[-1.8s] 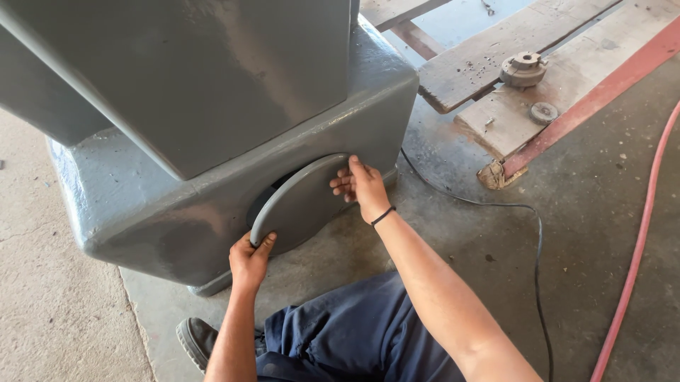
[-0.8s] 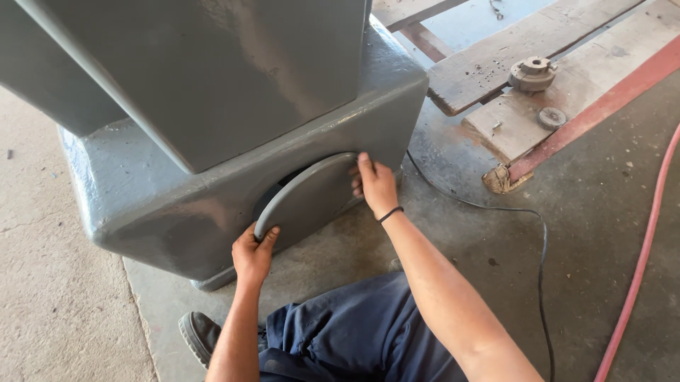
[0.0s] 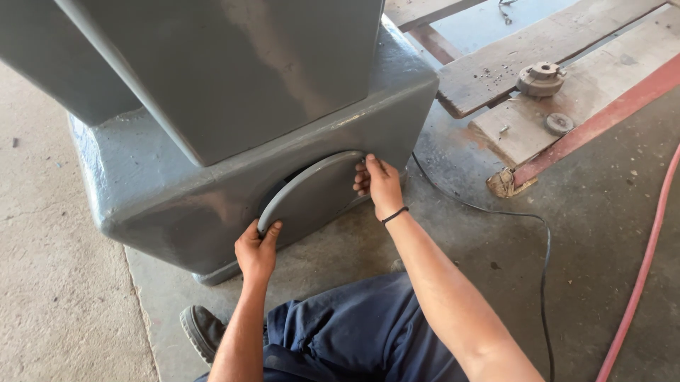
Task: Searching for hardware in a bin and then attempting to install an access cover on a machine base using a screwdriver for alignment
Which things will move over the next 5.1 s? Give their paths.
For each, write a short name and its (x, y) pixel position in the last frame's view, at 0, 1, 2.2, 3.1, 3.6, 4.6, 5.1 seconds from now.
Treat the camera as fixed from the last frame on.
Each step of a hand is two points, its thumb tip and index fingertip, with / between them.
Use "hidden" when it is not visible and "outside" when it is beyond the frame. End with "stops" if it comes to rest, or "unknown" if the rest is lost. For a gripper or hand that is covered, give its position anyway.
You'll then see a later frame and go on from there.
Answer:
left hand: (276, 225)/(271, 237) (276, 224)/(274, 235) (280, 222)/(273, 236) (278, 222)/(277, 231) (280, 222)/(277, 232) (280, 222)/(277, 232) (281, 224)/(279, 226)
right hand: (369, 157)/(357, 168) (368, 155)/(358, 168) (364, 155)/(360, 170) (363, 156)/(355, 171) (360, 159)/(368, 177) (363, 156)/(354, 172) (363, 159)/(356, 171)

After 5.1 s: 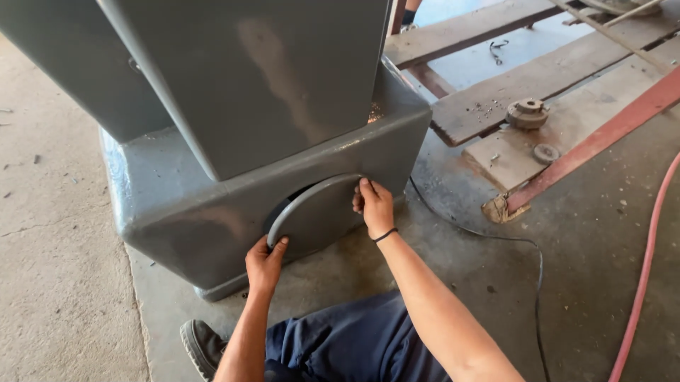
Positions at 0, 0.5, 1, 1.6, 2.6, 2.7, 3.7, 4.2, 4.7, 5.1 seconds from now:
gray oval access cover: (318, 218) (322, 216) (332, 215) (341, 214) (357, 205) stops
small metal screw: hidden hidden hidden hidden (290, 252) (289, 254) (368, 182) stops
left hand: (283, 241)/(281, 242) (282, 245)/(281, 248) (294, 253)/(290, 253) (306, 255)/(301, 258) (275, 251)/(282, 226) (277, 251)/(284, 226) (290, 252)/(293, 256) (309, 262)/(311, 257) (314, 300)/(326, 289) (315, 315)/(321, 306)
right hand: (362, 180)/(355, 191) (336, 221)/(335, 217) (342, 220)/(342, 217) (339, 229)/(341, 229) (292, 267)/(294, 256) (292, 267)/(292, 255) (366, 189)/(375, 188) (359, 195)/(364, 196) (523, 333)/(524, 329) outside

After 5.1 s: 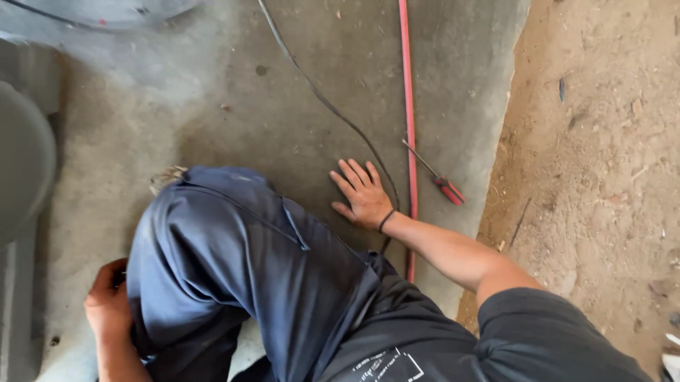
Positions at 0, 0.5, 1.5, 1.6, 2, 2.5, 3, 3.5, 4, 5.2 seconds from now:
red and black screwdriver: (439, 180) (442, 178) outside outside outside outside outside outside outside outside
left hand: (128, 281)/(128, 262) (114, 271)/(111, 251) outside outside outside outside outside outside outside outside
right hand: (333, 204)/(332, 173) (436, 184)/(450, 179) (55, 191)/(21, 166) (55, 188)/(19, 163) (52, 177)/(7, 166) (34, 149)/(43, 156) (35, 190)/(2, 159) (44, 186)/(7, 162) (41, 186)/(6, 165) (43, 210)/(14, 180)

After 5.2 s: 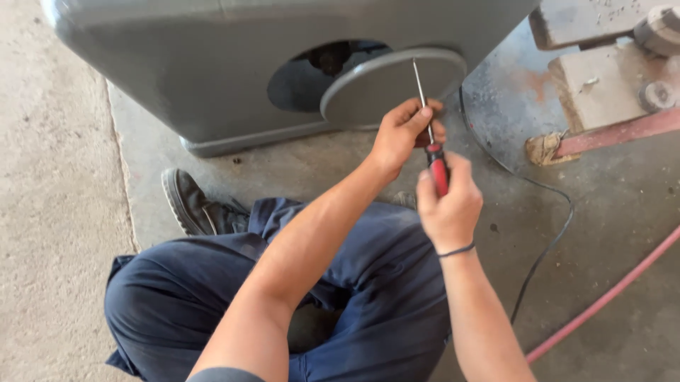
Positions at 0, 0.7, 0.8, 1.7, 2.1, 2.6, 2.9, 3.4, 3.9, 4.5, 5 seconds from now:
red and black screwdriver: (433, 146) (435, 145) (438, 145) (447, 141) (441, 146) (433, 147) (439, 147) (436, 148) (441, 145) (444, 146) (450, 146)
left hand: (429, 108)/(439, 105) (433, 104)/(441, 104) (433, 104)/(441, 105) (438, 95)/(442, 97) (431, 98)/(443, 95) (428, 107)/(441, 112) (436, 106)/(442, 117) (434, 105)/(439, 118) (437, 102)/(440, 116) (440, 100)/(443, 114) (428, 99)/(432, 112)
right hand: (424, 171)/(442, 155) (428, 175)/(446, 157) (445, 168)/(444, 162) (462, 161)/(461, 164) (439, 170)/(453, 156) (426, 173)/(445, 151) (453, 164)/(452, 178) (433, 176)/(445, 164) (440, 171)/(454, 157) (444, 176)/(461, 154) (471, 162)/(437, 161)

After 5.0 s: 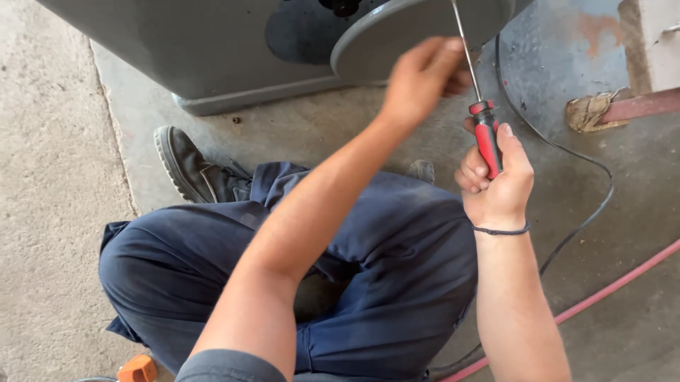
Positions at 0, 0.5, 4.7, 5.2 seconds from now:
red and black screwdriver: (480, 106) (475, 107) (483, 98) (471, 42)
left hand: (459, 45)/(463, 61) (353, 48)/(335, 57) unknown
right hand: (505, 127)/(462, 124) (487, 135)/(472, 130) (455, 86)/(473, 77) (443, 21)/(465, 17)

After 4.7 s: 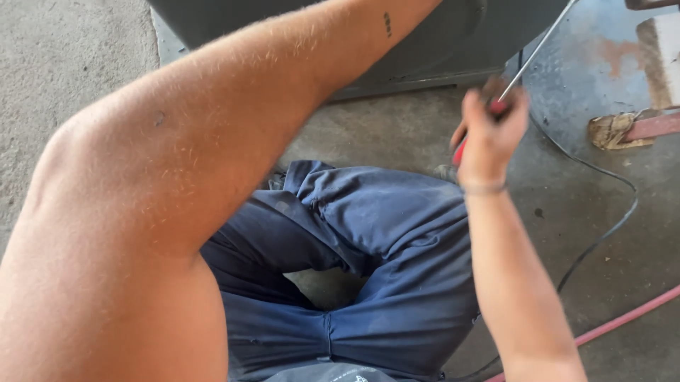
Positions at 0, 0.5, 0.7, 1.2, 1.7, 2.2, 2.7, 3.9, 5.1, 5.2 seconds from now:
gray oval access cover: hidden (436, 41) (425, 47) (386, 40) (370, 54) (365, 58) (367, 51) (362, 30) stops
red and black screwdriver: (499, 104) (491, 59) (488, 58) (491, 56) (489, 56) (459, 75) (484, 52) (493, 70) (335, 117) (337, 94)
small metal screw: hidden hidden hidden hidden hidden hidden hidden hidden (307, 119) (306, 82)
right hand: (474, 92)/(491, 86) (466, 40)/(487, 37) (463, 38)/(478, 52) (464, 36)/(479, 46) (462, 48)/(479, 50) (461, 52)/(468, 52) (459, 39)/(473, 46) (485, 55)/(487, 55) (311, 121)/(313, 124) (314, 94)/(317, 98)

